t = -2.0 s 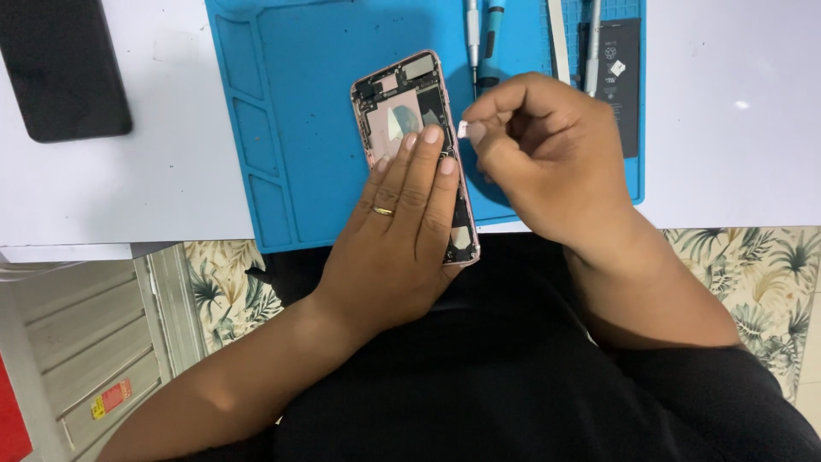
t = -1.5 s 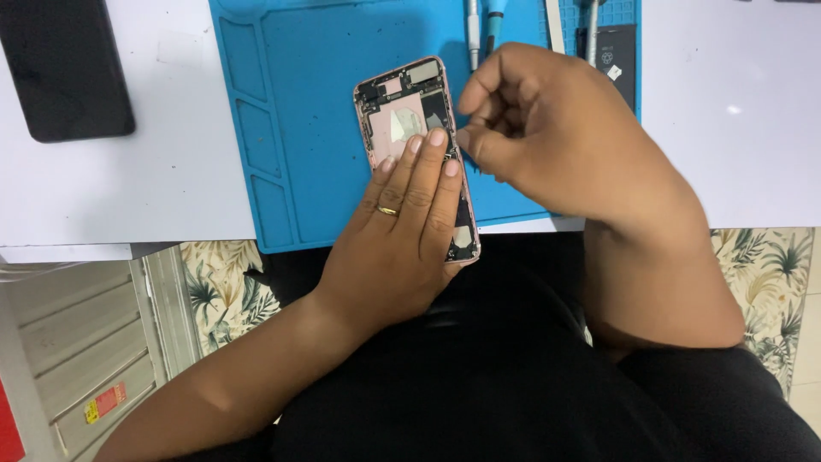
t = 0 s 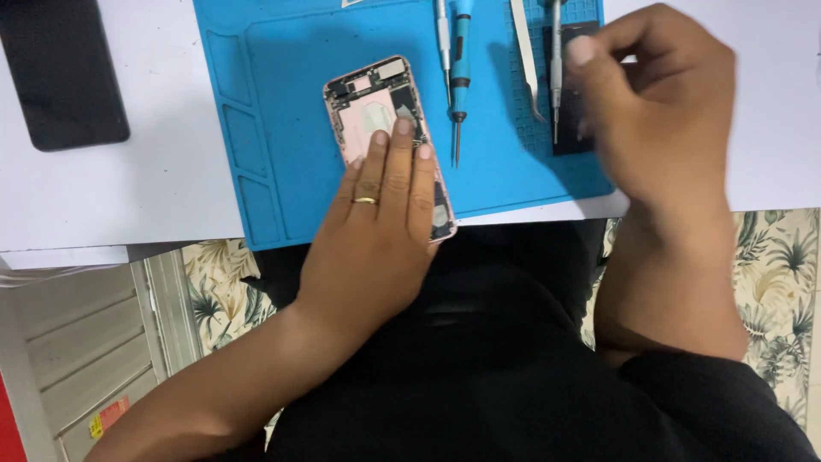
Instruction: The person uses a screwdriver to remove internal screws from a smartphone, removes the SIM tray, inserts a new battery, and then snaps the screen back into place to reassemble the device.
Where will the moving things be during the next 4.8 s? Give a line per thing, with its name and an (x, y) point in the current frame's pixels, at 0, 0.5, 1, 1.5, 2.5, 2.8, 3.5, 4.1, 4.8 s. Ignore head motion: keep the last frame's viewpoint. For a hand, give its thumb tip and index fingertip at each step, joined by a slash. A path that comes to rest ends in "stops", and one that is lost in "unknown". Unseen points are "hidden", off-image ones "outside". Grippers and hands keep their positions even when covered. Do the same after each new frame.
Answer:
pink open phone body: (389, 151) (375, 140) (371, 137) (370, 136) (367, 138) (371, 138) stops
black phone battery: (571, 90) (571, 90) (573, 82) (569, 81) (676, 15) (512, 24) (365, 130) stops
silver screwdriver with green cap: (557, 62) (557, 62) (557, 62) (544, 54) (599, 53) stops
left hand: (437, 222)/(429, 148) (447, 244)/(416, 135) (348, 154)/(309, 75) (338, 149)/(318, 86) (330, 152)/(316, 123) (364, 194)/(332, 143) (360, 187)/(324, 118) (365, 184)/(360, 111) (365, 187)/(388, 150)
right hand: (574, 35)/(584, 67) (573, 123)/(613, 54) (565, 103)/(639, 33) (548, 105)/(599, 58) (673, 16)/outside (529, 50)/outside (366, 119)/(365, 70) (384, 118)/(368, 70) (425, 172)/(411, 139)

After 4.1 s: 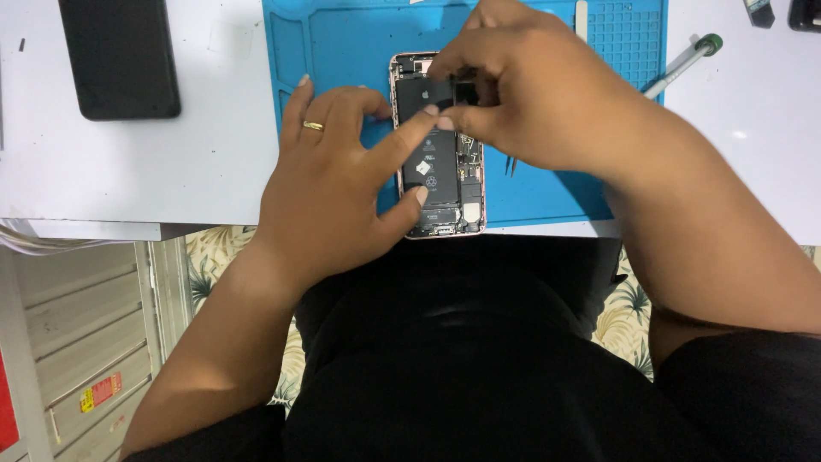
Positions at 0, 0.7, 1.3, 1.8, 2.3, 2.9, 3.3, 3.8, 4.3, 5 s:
pink open phone body: (437, 145) (438, 139) (438, 139) (442, 141) (447, 146) (472, 146) (465, 148) (460, 154) (454, 153) (452, 153)
black phone battery: (427, 141) (429, 137) (429, 137) (430, 140) (430, 140) (457, 152) (455, 157) (455, 167) stops
blue screwdriver: (537, 84) (537, 84) (537, 84) (537, 84) (562, 73) (591, 81) (570, 80) stops
metal tweezers: (581, 23) (581, 23) (581, 23) (581, 23) (581, 23) (586, 68) stops
left hand: (419, 188)/(428, 115) (418, 190)/(450, 156) (423, 197)/(452, 162) (449, 255)/(449, 171) (439, 244)/(441, 236) (510, 242)/(513, 239) (460, 249)/(447, 178) (443, 209)/(455, 129) (444, 209)/(449, 136) (444, 207)/(448, 140)
right hand: (444, 123)/(435, 73) (481, 181)/(473, 148) (478, 180)/(472, 154) (480, 183)/(475, 153) (503, 159)/(499, 122) (507, 192)/(521, 124) (443, 241)/(514, 125) (496, 210)/(495, 115) (501, 202)/(482, 123) (459, 184)/(481, 129)

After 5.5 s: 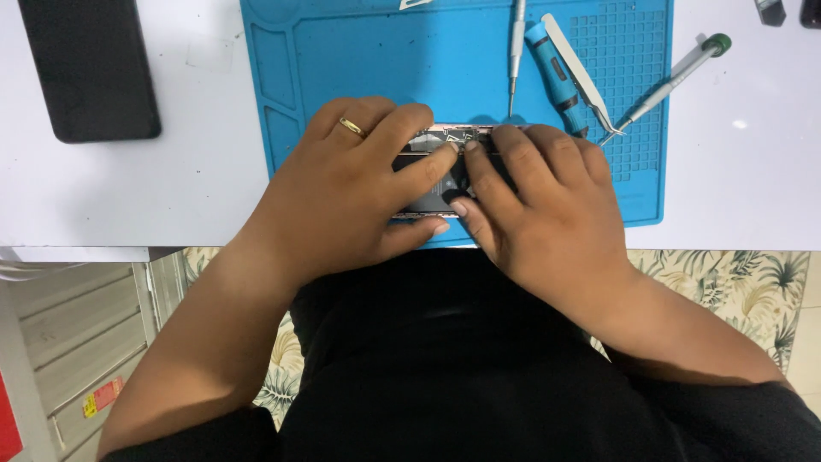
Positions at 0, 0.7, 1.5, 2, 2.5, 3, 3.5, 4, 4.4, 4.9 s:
phone screen assembly: hidden hidden hidden hidden (467, 24) (474, 108) (483, 108) stops
left hand: (438, 218)/(442, 156) (442, 224)/(443, 156) (450, 225)/(452, 144) (452, 225)/(452, 144) (419, 162)/(328, 39) (404, 116)/(409, 96) (398, 113)/(408, 93) (407, 107)/(416, 94) stops
right hand: (454, 203)/(472, 149) (490, 194)/(496, 144) unknown

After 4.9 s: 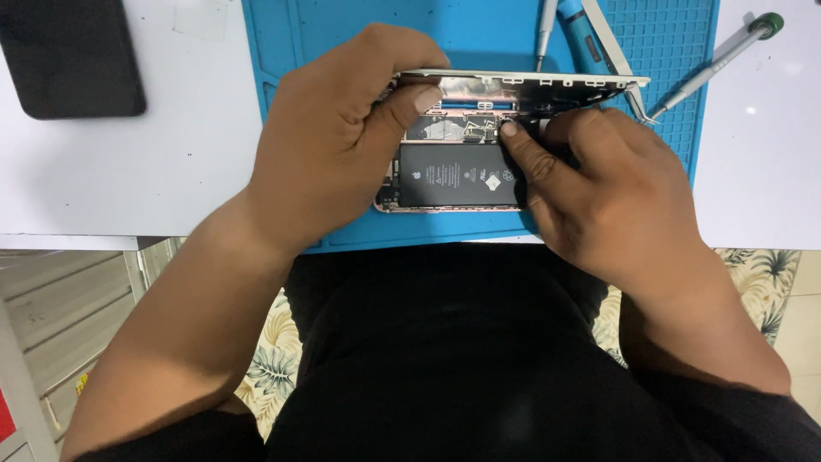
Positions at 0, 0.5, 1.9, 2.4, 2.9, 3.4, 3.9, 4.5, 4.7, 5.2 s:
left hand: (426, 92)/(435, 71) (428, 93)/(438, 75) (428, 94)/(435, 64) (428, 84)/(437, 62) (426, 80)/(438, 59) (428, 76)/(446, 58) (427, 72)/(448, 58) stops
right hand: (538, 164)/(507, 125) (528, 164)/(503, 126) (474, 224)/(514, 135) (486, 219)/(510, 136) (477, 215)/(507, 133) (478, 204)/(507, 132) (479, 190)/(508, 130) (466, 191)/(500, 135) (464, 191)/(500, 133) (474, 192)/(504, 129)

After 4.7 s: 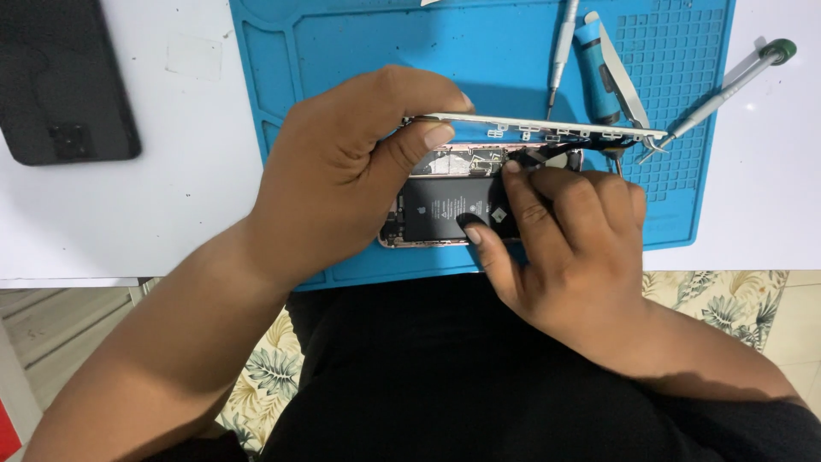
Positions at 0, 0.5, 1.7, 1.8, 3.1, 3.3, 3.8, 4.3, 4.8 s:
phone screen assembly: (531, 128) (531, 125) (531, 129) (533, 128) (530, 127) (535, 127) (509, 137) (512, 129) (512, 128)
left hand: (436, 127)/(460, 106) (435, 127)/(460, 102) (439, 128)/(460, 107) (438, 128)/(460, 106) (438, 127)/(460, 108) (437, 126)/(459, 106) (422, 153)/(412, 80) (390, 192)/(386, 184) (376, 146)/(379, 181)
right hand: (470, 228)/(506, 168) (481, 227)/(511, 164) (486, 232)/(513, 168) (487, 230)/(515, 166) (486, 212)/(508, 165) (528, 217)/(546, 180) (611, 142)/(610, 120) (616, 142)/(617, 119) (618, 140)/(615, 118)

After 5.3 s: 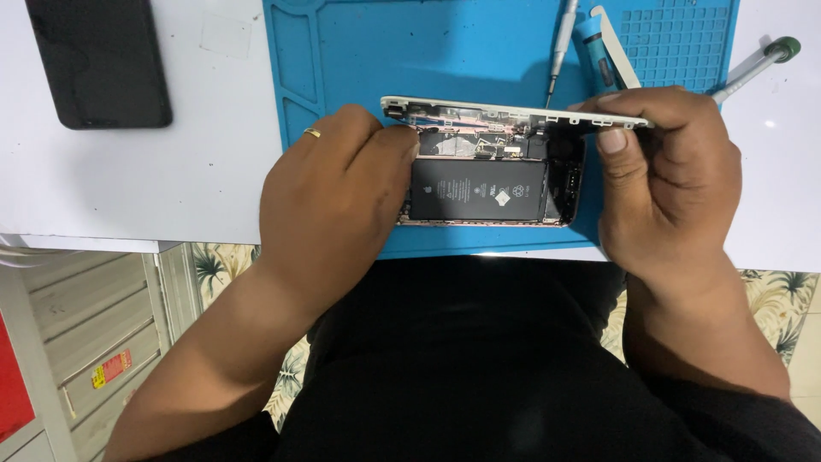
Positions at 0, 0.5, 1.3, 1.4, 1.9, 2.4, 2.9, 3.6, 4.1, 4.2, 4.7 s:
phone screen assembly: (516, 115) (514, 119) (518, 121) (518, 120) (518, 118) (518, 115) (516, 116) (516, 130) (495, 172) (492, 177) (488, 180)
left hand: (387, 133)/(396, 157) (385, 166)/(408, 146) (439, 207)/(404, 156) (437, 207)/(405, 156) (417, 206)/(404, 150) (380, 166)/(404, 139) (386, 167)/(405, 142) (392, 201)/(404, 152) (446, 238)/(423, 130) (448, 239)/(430, 129) (429, 248)/(435, 131)
right hand: (615, 127)/(615, 108) (612, 133)/(611, 113) (613, 136)/(616, 114) (614, 137)/(618, 114) (614, 133)/(618, 114) (610, 130)/(616, 108) (610, 132)/(615, 109) (612, 149)/(608, 128) (589, 224)/(584, 195) (584, 225)/(581, 199) (568, 238)/(572, 204)

